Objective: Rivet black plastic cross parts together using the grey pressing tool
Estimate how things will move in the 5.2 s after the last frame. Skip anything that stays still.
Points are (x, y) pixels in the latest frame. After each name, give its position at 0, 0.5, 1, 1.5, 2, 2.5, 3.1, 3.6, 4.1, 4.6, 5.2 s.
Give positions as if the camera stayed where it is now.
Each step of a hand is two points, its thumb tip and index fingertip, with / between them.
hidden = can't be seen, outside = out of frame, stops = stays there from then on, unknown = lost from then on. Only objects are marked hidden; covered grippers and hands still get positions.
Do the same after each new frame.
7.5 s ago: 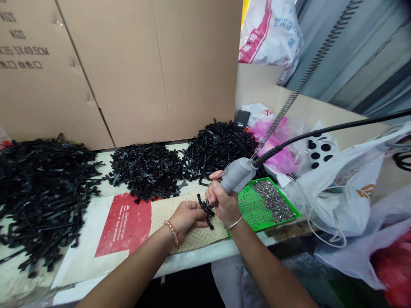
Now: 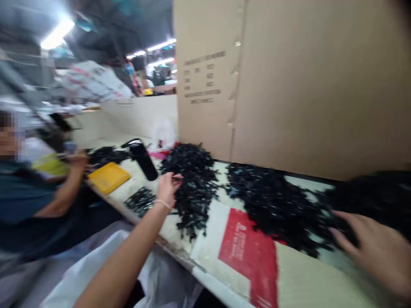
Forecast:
black plastic strip: (176, 179) (119, 285) hidden (242, 292) (239, 272) (251, 283) (251, 283) (251, 283) (251, 283) (251, 283) (234, 294)
black plastic strip: hidden hidden (401, 247) (345, 281) (309, 271) (374, 287) hidden hidden (243, 252) (275, 268) (243, 270)
black plastic strip: hidden hidden hidden hidden hidden hidden hidden hidden (174, 193) (217, 230) (220, 247)
left hand: (170, 174)/(173, 174) (193, 232)/(199, 227) (214, 244)/(226, 231) (237, 263)/(239, 248) (232, 259)/(244, 250) (193, 227)/(202, 213) (186, 207)/(188, 204) (177, 197)/(180, 190) (179, 189)/(184, 189) (204, 209)/(210, 206) (208, 223)/(211, 226)

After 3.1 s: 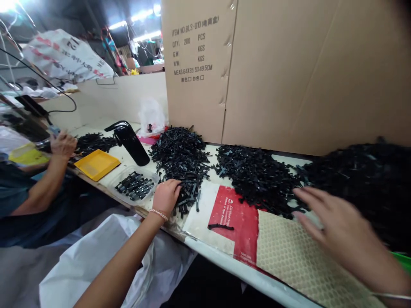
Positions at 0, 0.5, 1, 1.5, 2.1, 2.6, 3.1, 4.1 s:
black plastic strip: (221, 227) (221, 227) (221, 227) (221, 227) (222, 249) (205, 212) stops
black plastic strip: hidden hidden (231, 217) (258, 227) (230, 232) (212, 210) (232, 217) (268, 256)
black plastic strip: hidden hidden (168, 173) (208, 202) (211, 216) (195, 198) (211, 220) (268, 252)
left hand: (180, 186)/(181, 183) (170, 177)/(173, 170) (171, 168)/(177, 169) (196, 185)/(202, 182) (200, 197)/(202, 198) (195, 192)/(200, 191) (216, 224)/(220, 219) (274, 267)/(277, 278)
right hand: (302, 216)/(296, 194) (220, 225)/(209, 219) (228, 219)/(227, 221) (248, 225)/(239, 219) (216, 236)/(220, 245) (207, 216)/(207, 221) (239, 224)/(235, 217) (280, 272)/(273, 264)

